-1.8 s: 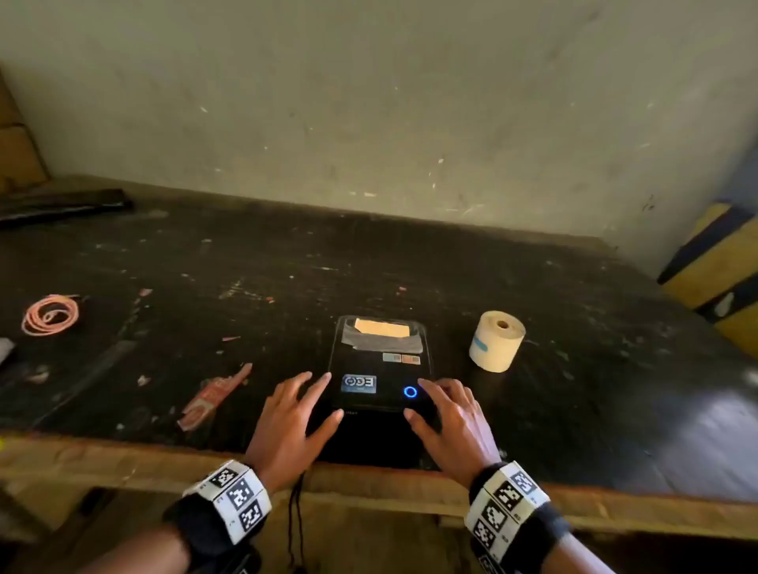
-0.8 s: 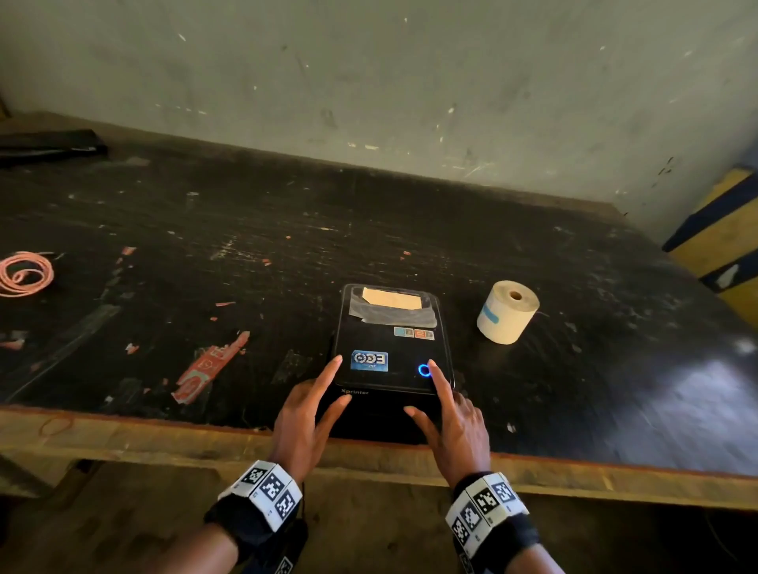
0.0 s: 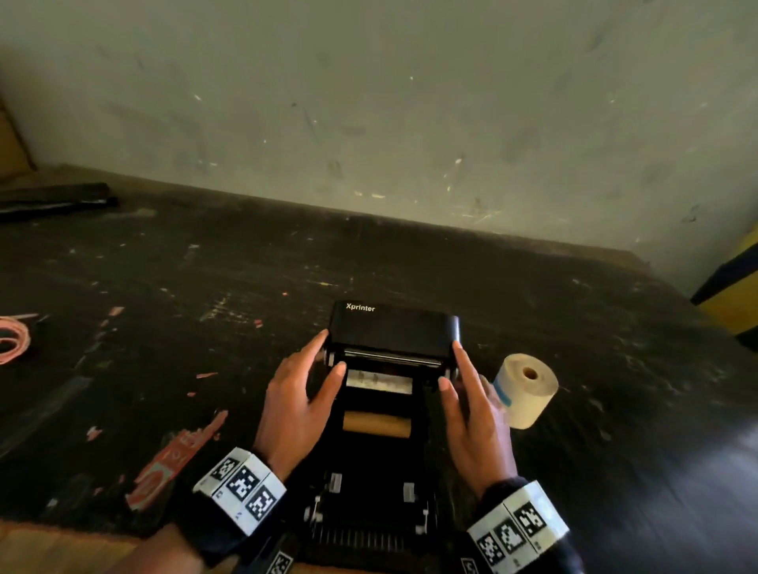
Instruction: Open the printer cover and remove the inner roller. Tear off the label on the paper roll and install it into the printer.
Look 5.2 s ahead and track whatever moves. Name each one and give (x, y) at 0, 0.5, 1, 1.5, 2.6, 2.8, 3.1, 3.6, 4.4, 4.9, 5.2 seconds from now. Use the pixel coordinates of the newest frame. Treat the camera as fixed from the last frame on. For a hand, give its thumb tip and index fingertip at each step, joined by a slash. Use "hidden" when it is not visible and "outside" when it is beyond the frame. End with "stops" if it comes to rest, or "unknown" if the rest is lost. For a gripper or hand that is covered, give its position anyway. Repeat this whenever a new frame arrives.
black label printer's hinged cover: (392, 340) (394, 319) stops
brown cardboard core tube: (377, 424) (377, 424) (377, 424) (436, 418) (576, 479) (576, 474) (598, 473) (550, 451) (557, 487) stops
black plastic roll spindle: hidden hidden hidden (438, 418) (578, 480) (577, 475) (590, 476) (612, 493) hidden hidden hidden
white label paper roll: (523, 391) (523, 391) (523, 391) (523, 391) (523, 391) (523, 391) (523, 391) (523, 391) (523, 391) (538, 390) (577, 410)
small blue tape label: (502, 394) (502, 394) (502, 394) (502, 394) (502, 394) (502, 394) (502, 394) (502, 394) (502, 394) (551, 399) (582, 403)
left hand: (343, 369)/(327, 328) (352, 373)/(337, 333) (343, 431)/(350, 394) (397, 415)/(398, 375) (485, 457)/(462, 441) (540, 441)/(532, 429) (586, 460)/(575, 437) (539, 458)/(537, 439) (506, 417)/(488, 383) (520, 405)/(518, 372) (571, 395)/(574, 378)
right hand: (440, 385)/(456, 340) (438, 382)/(456, 333) (416, 441)/(425, 379) (467, 453)/(477, 400) (612, 504)/(600, 472) (612, 496)/(598, 464) (625, 495)/(610, 466) (658, 517)/(641, 492) (594, 437)/(583, 396) (550, 407)/(548, 355) (602, 421)/(607, 388)

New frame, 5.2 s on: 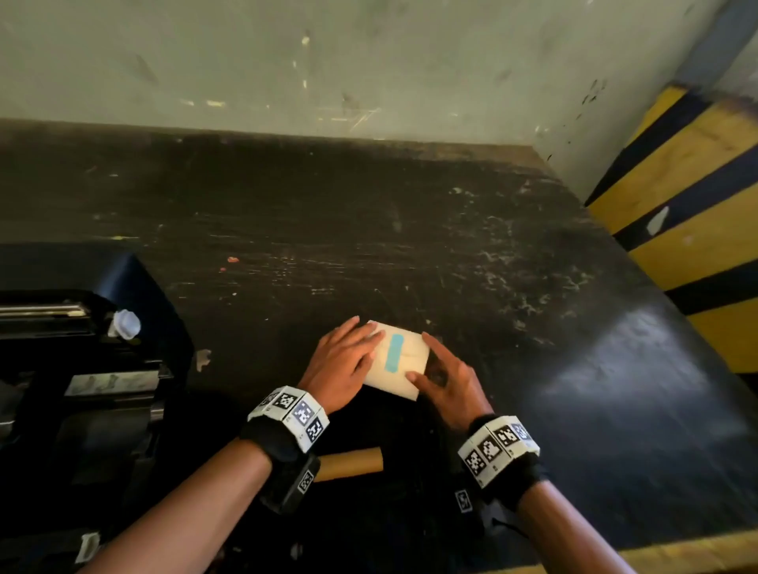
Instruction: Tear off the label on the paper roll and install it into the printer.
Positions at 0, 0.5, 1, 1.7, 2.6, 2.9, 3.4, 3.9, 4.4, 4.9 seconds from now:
black plastic roll spindle: hidden hidden hidden hidden (367, 492) (367, 492) (437, 406) (429, 397) (389, 369) hidden
white label paper roll: (393, 360) (349, 374) (346, 379) (347, 372) (343, 376) (343, 375) (344, 376) (343, 376) (346, 371) (349, 361)
small blue tape label: (394, 353) (351, 371) (349, 382) (418, 401) (458, 460) (458, 460) (458, 461) (458, 461) hidden hidden
left hand: (373, 349)/(384, 326) (335, 374)/(335, 353) (332, 391)/(331, 374) (334, 368)/(331, 350) (329, 381)/(326, 359) (331, 395)/(328, 358) (323, 398)/(327, 361) (320, 397)/(329, 361) (336, 393)/(331, 356) (340, 366)/(335, 333)
right hand: (407, 375)/(422, 332) (375, 388)/(373, 342) (350, 372)/(350, 356) (419, 392)/(419, 395) (441, 449)/(440, 411) (397, 484)/(408, 464) (469, 420)/(478, 419) (447, 404)/(459, 401) (407, 376)/(403, 363) (386, 349)/(384, 322)

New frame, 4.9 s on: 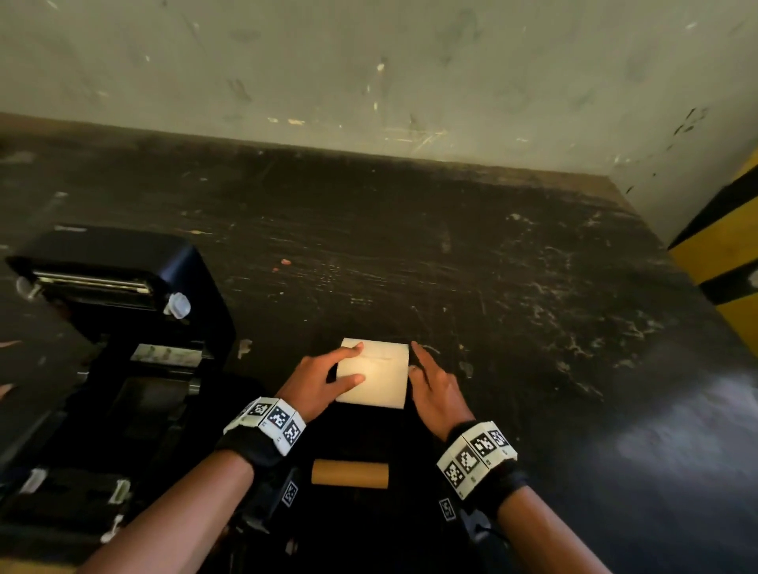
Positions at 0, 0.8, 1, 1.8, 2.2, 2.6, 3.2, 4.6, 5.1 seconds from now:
white label paper roll: (373, 373) (372, 380) (371, 381) (371, 381) (372, 381) (372, 381) (372, 383) (37, 411) (69, 411)
left hand: (362, 375)/(363, 343) (289, 415)/(284, 386) (287, 434)/(274, 411) (315, 381)/(315, 373) (326, 385)/(334, 367) (330, 395)/(338, 361) (355, 389)/(351, 353) (2, 443)/(3, 362) (44, 432)/(55, 358)
right hand: (410, 367)/(413, 340) (385, 384)/(402, 348) (385, 386)/(401, 349) (386, 390)/(401, 352) (384, 388)/(401, 352) (385, 389)/(402, 352) (384, 392)/(401, 357) (43, 435)/(105, 371) (45, 428)/(128, 372)

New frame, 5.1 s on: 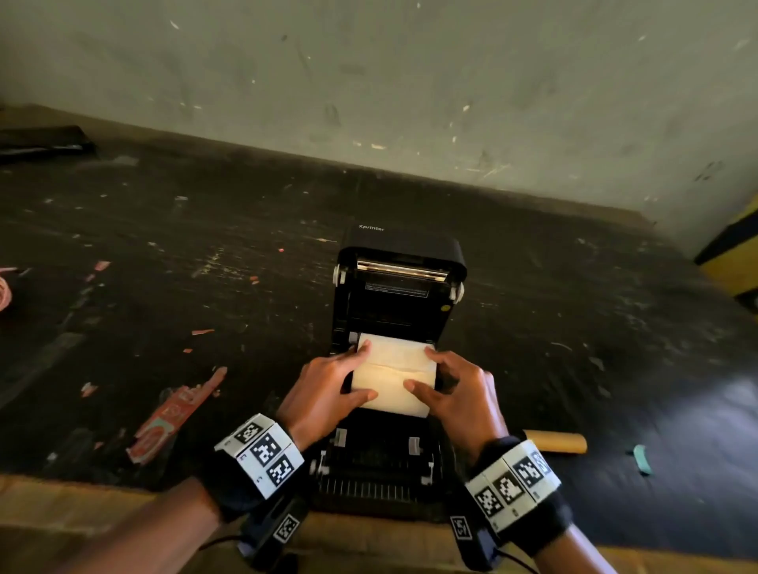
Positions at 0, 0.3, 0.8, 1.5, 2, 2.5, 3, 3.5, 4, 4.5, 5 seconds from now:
white label paper roll: (393, 375) (383, 387) stops
left hand: (374, 392)/(367, 334) (369, 404)/(361, 349) (371, 395)/(362, 343) (366, 399)/(356, 352) (359, 402)/(355, 365) (359, 400)/(357, 374) (359, 384)/(358, 367) (355, 391)/(357, 377) (354, 398)/(353, 386) (355, 411)/(349, 402) (354, 416)/(349, 407)
right hand: (400, 384)/(422, 346) (396, 394)/(414, 357) (400, 392)/(416, 357) (402, 388)/(412, 357) (405, 397)/(411, 364) (404, 399)/(411, 368) (406, 389)/(413, 372) (409, 400)/(413, 379) (414, 419)/(412, 386) (411, 414)/(420, 401) (408, 423)/(420, 404)

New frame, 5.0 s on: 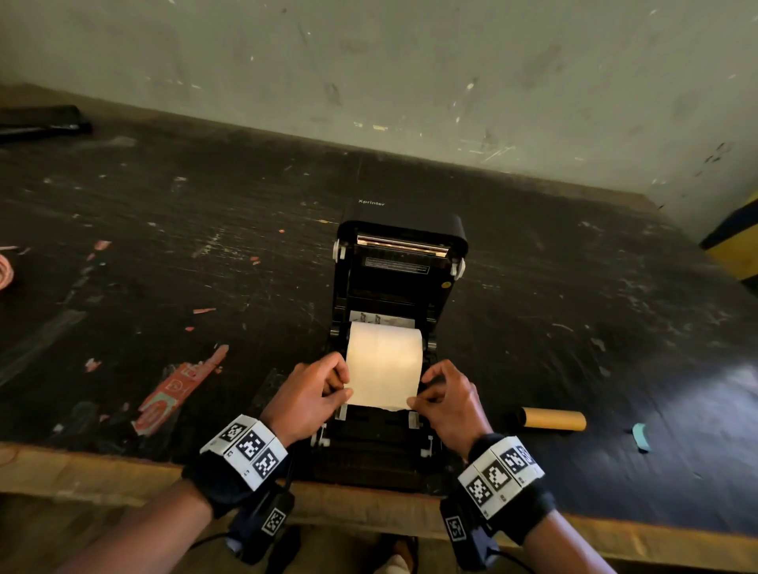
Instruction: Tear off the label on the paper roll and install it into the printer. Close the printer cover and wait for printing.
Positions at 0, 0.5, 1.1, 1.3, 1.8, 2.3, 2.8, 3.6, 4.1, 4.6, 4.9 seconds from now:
white label paper roll: (385, 359) (385, 359) (385, 358) (386, 358) (385, 359) (385, 359) (384, 358) (386, 365) (389, 383) (388, 376) (385, 359)
left hand: (355, 389)/(351, 380) (353, 391)/(349, 381) (352, 394)/(350, 384) (352, 389)/(346, 382) (348, 396)/(342, 387) (345, 392)/(360, 369) (353, 415)/(362, 399) (360, 472)/(364, 462) (350, 549)/(354, 515) (354, 485)/(353, 448) (339, 274)/(330, 228)
right hand: (409, 397)/(421, 379) (406, 398)/(420, 374) (408, 396)/(421, 374) (406, 397)/(419, 375) (406, 393)/(422, 378) (405, 397)/(415, 379) (399, 428)/(398, 410) (394, 482)/(389, 468) (390, 552)/(386, 542) (412, 475)/(407, 452) (437, 274)/(458, 226)

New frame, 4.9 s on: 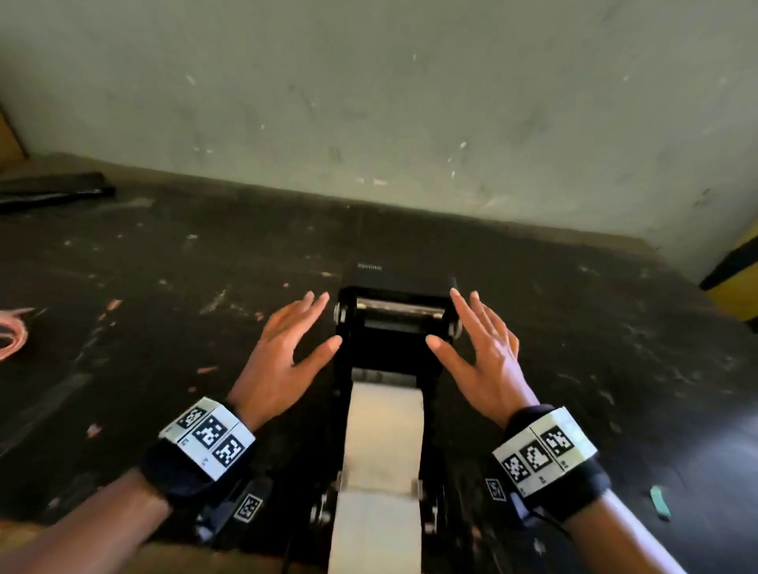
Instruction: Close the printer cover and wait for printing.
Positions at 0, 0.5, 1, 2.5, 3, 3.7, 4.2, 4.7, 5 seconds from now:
black label printer's hinged cover: (397, 314) (396, 315) (398, 391) (384, 450) stops
left hand: (337, 348)/(329, 302) (366, 276)/(345, 235) (354, 410)/(354, 353) (356, 547)/(329, 454) (355, 559)/(331, 457) stops
right hand: (433, 346)/(451, 296) (422, 284)/(447, 256) (434, 426)/(449, 356) (406, 554)/(443, 456) stops

